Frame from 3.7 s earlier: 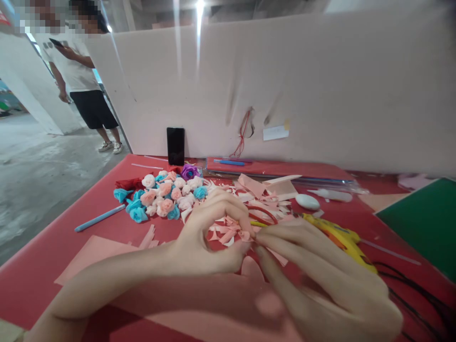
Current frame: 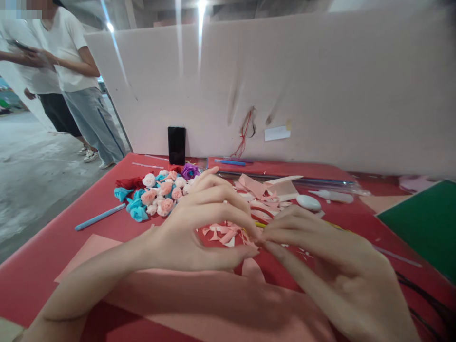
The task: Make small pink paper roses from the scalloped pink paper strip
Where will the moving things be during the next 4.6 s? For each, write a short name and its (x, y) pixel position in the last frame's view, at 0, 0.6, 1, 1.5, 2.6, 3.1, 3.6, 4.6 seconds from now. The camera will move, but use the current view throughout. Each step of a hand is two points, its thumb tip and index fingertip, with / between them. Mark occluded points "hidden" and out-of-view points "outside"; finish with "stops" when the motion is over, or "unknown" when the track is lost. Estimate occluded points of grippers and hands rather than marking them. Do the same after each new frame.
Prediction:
small pink paper rose: (256, 237) (254, 241) (251, 247) (243, 256) (254, 247) (258, 225) (258, 228) (257, 233)
left hand: (263, 246)/(258, 241) (255, 241)/(256, 250) (247, 247)/(243, 254) (237, 254)/(231, 265) (255, 252)/(248, 255) (263, 230)/(259, 234) (261, 227)/(260, 234) (263, 232)/(266, 244)
right hand: (277, 233)/(268, 251) (275, 238)/(255, 245) (272, 245)/(255, 257) (259, 254)/(247, 275) (254, 246)/(263, 277) (251, 229)/(242, 249) (243, 232)/(236, 229) (247, 238)/(241, 243)

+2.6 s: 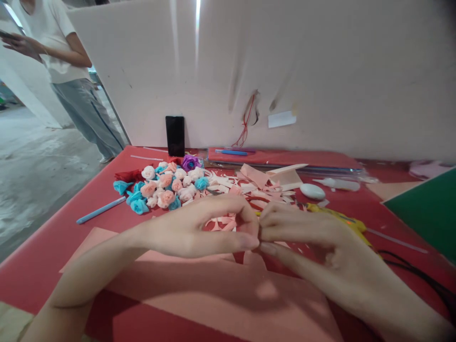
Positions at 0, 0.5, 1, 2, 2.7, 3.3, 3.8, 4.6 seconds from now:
small pink paper rose: (256, 237) (261, 215) (261, 218) (260, 223) (257, 227) (258, 232) (263, 222) (256, 222)
left hand: (258, 243)/(249, 246) (266, 220)/(262, 224) (264, 217)/(264, 224) (266, 222)/(270, 234) (271, 235)/(271, 238) (273, 237)/(264, 240) (269, 231)/(262, 229) (268, 228)/(261, 229)
right hand: (256, 237)/(265, 268) (253, 219)/(244, 240) (244, 222)/(238, 220) (248, 229)/(242, 234) (250, 230)/(241, 238) (254, 234)/(242, 236) (255, 227)/(245, 218) (255, 225)/(247, 240)

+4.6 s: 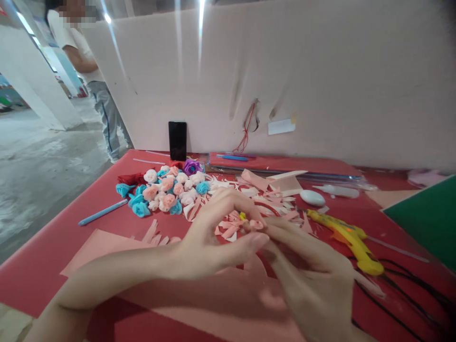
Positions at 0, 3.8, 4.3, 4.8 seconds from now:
small pink paper rose: (256, 226) (233, 233) (219, 251) (219, 253)
left hand: (268, 232)/(261, 233) (197, 260)/(200, 261) stops
right hand: (256, 230)/(248, 244) (239, 227)/(234, 225) (223, 246)/(219, 249) (224, 247)/(221, 252)

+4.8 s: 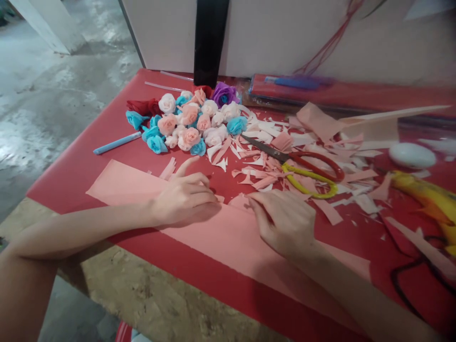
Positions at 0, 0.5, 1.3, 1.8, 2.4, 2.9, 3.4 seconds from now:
small pink paper rose: (247, 201) (247, 202) (246, 202) (230, 217) (227, 222) stops
left hand: (216, 203)/(218, 204) (219, 203)/(216, 204) (213, 191)/(213, 184) (216, 191)/(212, 189) (217, 194)/(214, 194) (215, 186)/(216, 194) (215, 197)/(216, 197)
right hand: (255, 196)/(248, 201) (252, 197)/(249, 202) (254, 196)/(249, 202) (242, 213)/(233, 214) (240, 222)/(229, 225) stops

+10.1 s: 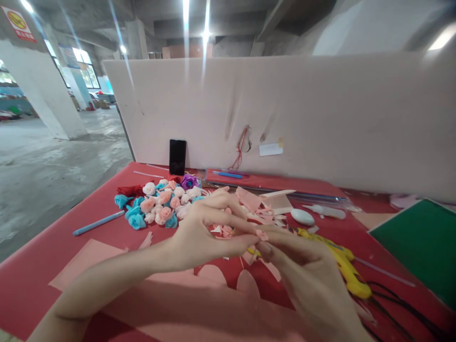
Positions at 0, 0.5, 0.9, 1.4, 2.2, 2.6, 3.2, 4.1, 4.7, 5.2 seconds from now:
small pink paper rose: (261, 237) (267, 236) (272, 236) (263, 234) (264, 229) (265, 232) (270, 242) (263, 235) (259, 235) (255, 237)
left hand: (259, 237)/(263, 246) (248, 217)/(269, 218) (260, 227)/(264, 215) (258, 226)/(266, 214) (261, 231)/(276, 233) (268, 240)/(275, 234) (272, 249)/(274, 246) (259, 226)/(260, 229) (265, 239)/(262, 239) (262, 242)/(256, 240)

